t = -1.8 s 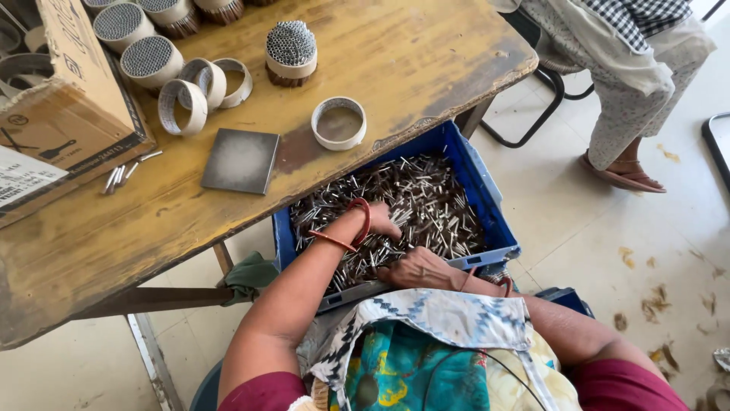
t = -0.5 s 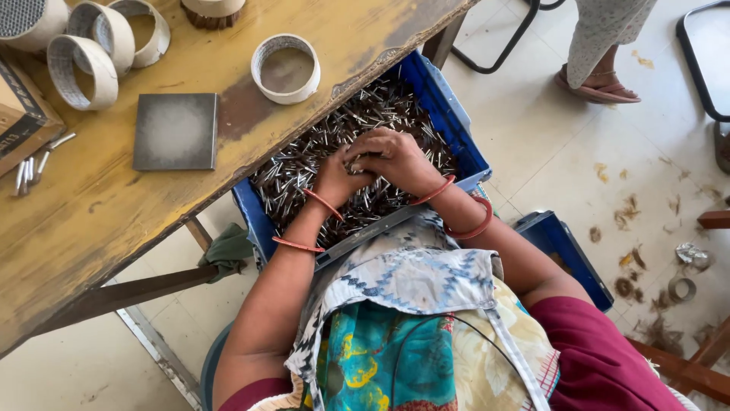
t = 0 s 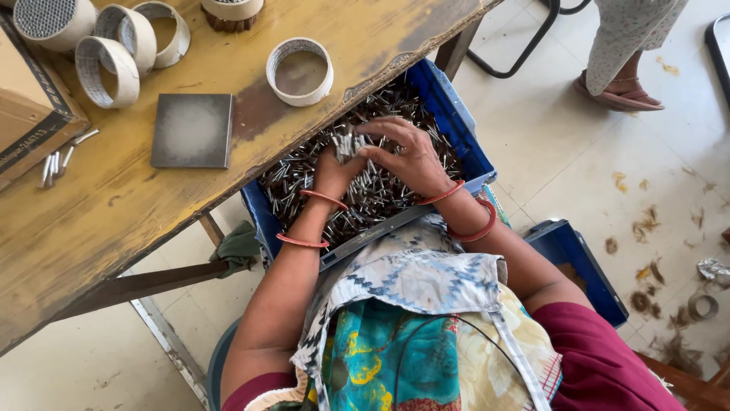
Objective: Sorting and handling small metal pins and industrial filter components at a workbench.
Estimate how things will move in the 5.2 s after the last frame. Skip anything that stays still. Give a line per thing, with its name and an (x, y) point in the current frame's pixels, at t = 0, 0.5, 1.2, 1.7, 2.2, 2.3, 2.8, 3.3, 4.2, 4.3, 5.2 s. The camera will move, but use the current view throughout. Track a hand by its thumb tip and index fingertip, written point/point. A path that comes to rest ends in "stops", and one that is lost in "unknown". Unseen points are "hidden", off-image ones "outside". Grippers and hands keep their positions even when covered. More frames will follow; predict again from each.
bunch of metal pins with brown bristles: (347, 145) (358, 143) (353, 156) (355, 161) (350, 147) (359, 152) (346, 153) (349, 155) (342, 156) (337, 157) (346, 155)
left hand: (366, 154)/(360, 138) (351, 131)/(367, 141) (348, 135)/(367, 140) (380, 172)/(364, 146) (368, 156)/(365, 144) (374, 169)/(364, 149) (358, 148)/(363, 141) (370, 163)/(363, 153) (336, 136)/(340, 134) (332, 137)/(336, 136) (366, 164)/(358, 153)
right hand: (361, 157)/(358, 135) (373, 154)/(366, 141) (371, 148)/(361, 140) (367, 167)/(356, 155) (365, 158)/(361, 141) (367, 158)/(361, 133) (358, 187)/(351, 162) (376, 162)/(360, 152) (360, 191)/(342, 182) (364, 188)/(351, 181) (369, 171)/(353, 159)

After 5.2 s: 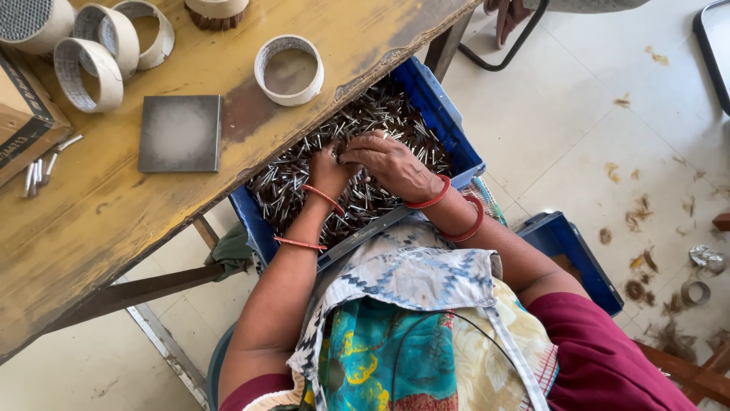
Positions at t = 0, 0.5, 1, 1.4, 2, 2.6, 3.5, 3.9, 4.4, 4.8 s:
left hand: (360, 160)/(351, 149) (354, 153)/(356, 135) (360, 156)/(346, 146) (352, 143)/(354, 137) (363, 162)/(356, 145) (361, 167)/(334, 122) (366, 160)/(349, 134) (359, 169)/(328, 127) (355, 149)/(350, 137) (364, 170)/(364, 144)
right hand: (363, 168)/(346, 156) (339, 193)/(323, 142) (356, 161)/(344, 146) (362, 153)/(355, 140) (342, 193)/(327, 145) (354, 165)/(342, 147) (343, 184)/(333, 135) (349, 172)/(341, 157) (363, 148)/(362, 139) (344, 196)/(328, 135)

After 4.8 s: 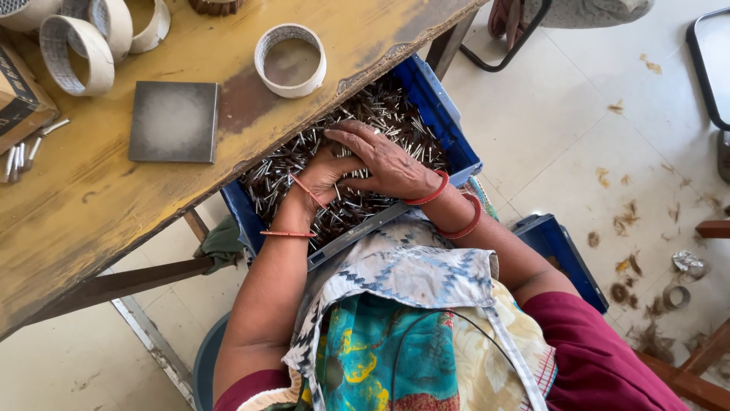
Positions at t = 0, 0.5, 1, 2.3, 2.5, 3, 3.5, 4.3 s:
left hand: (364, 162)/(365, 136) (367, 155)/(365, 128) (366, 160)/(360, 130) (364, 157)/(352, 139) (361, 154)/(358, 140) (353, 148)/(353, 133) (340, 135)/(342, 131) (361, 150)/(353, 134)
right hand: (344, 187)/(330, 125) (345, 172)/(346, 105) (348, 182)/(333, 122) (361, 154)/(348, 139) (364, 159)/(349, 146) (343, 180)/(335, 139) (355, 172)/(332, 162) (366, 147)/(358, 134)

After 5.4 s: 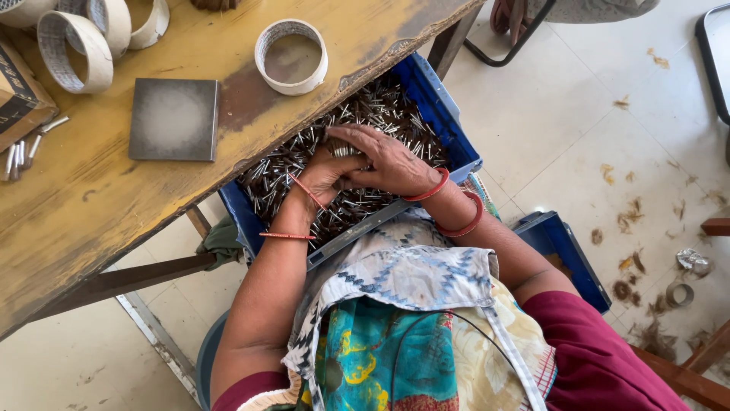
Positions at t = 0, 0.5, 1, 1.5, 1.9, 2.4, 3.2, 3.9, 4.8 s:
bunch of metal pins with brown bristles: (343, 148) (348, 143) (350, 150) (358, 148) (335, 144) (361, 147) (352, 140) (331, 135) (337, 145)
left hand: (365, 160)/(366, 137) (359, 153)/(347, 125) (371, 159)/(342, 103) (377, 163)/(356, 105) (341, 132)/(338, 124) (368, 159)/(346, 98) (371, 151)/(359, 114) (353, 137)/(348, 128) (355, 151)/(356, 132)
right hand: (343, 185)/(329, 121) (344, 174)/(334, 127) (352, 146)/(348, 135) (361, 135)/(359, 129) (361, 145)/(358, 134) (358, 133)/(356, 129) (368, 126)/(367, 122) (359, 152)/(353, 140) (342, 184)/(326, 133)

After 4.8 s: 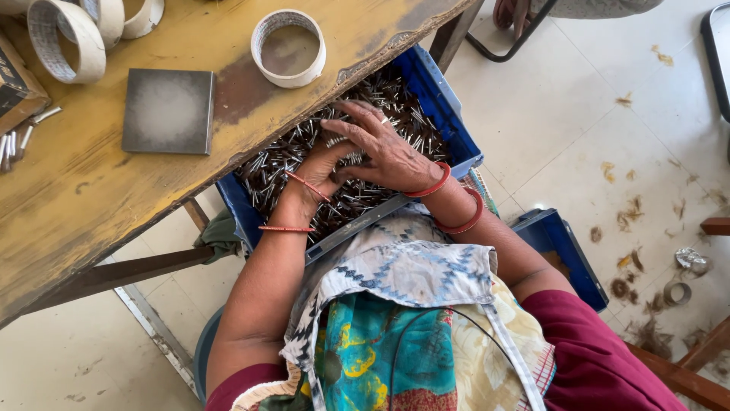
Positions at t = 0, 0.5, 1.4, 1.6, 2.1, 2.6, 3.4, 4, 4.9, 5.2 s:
bunch of metal pins with brown bristles: (338, 140) (332, 135) (334, 138) (334, 138) (338, 137) (340, 145) (364, 146) (361, 142) (368, 144) (373, 148)
left hand: (355, 147)/(357, 128) (344, 132)/(344, 117) (331, 124)/(337, 112) (330, 124)/(337, 113) (360, 143)/(359, 118) (365, 156)/(366, 130) (382, 156)/(357, 96) (378, 153)/(344, 91) (387, 161)/(358, 91) (390, 170)/(368, 94)
right hand: (341, 180)/(326, 129) (347, 162)/(345, 154) (344, 167)/(337, 158) (343, 167)/(341, 158) (341, 182)/(331, 116) (348, 179)/(325, 124) (358, 136)/(356, 129) (359, 134)/(356, 127) (365, 125)/(362, 125) (366, 126)/(364, 127)

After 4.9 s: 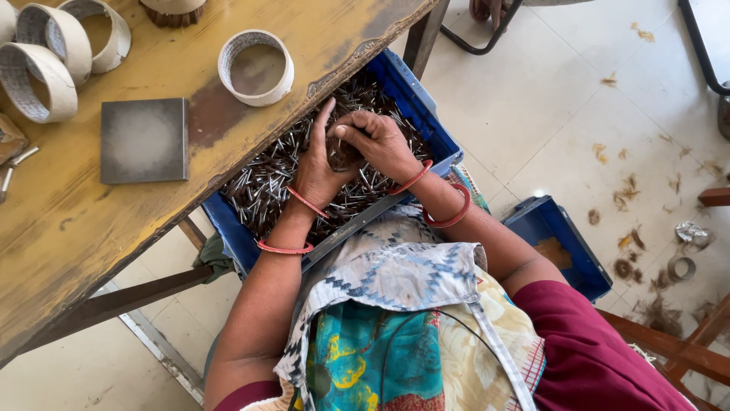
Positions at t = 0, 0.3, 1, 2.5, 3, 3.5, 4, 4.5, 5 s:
bunch of metal pins with brown bristles: (343, 150) (349, 153) (312, 147) (315, 144) (312, 151) (308, 147) (314, 149) (314, 155) (313, 158)
left hand: (365, 164)/(328, 99) (368, 173)/(337, 101) (324, 138)/(324, 129) (333, 149)/(329, 135) (339, 160)/(335, 131) (311, 140)/(310, 128) (318, 141)/(314, 131) (342, 165)/(340, 137) (344, 166)/(342, 135)
right hand: (338, 131)/(335, 132) (339, 133)/(338, 133) (328, 159)/(323, 142) (329, 166)/(325, 154) (324, 185)/(301, 131) (324, 172)/(302, 147) (333, 146)/(333, 142) (322, 191)/(296, 139) (322, 184)/(295, 140)

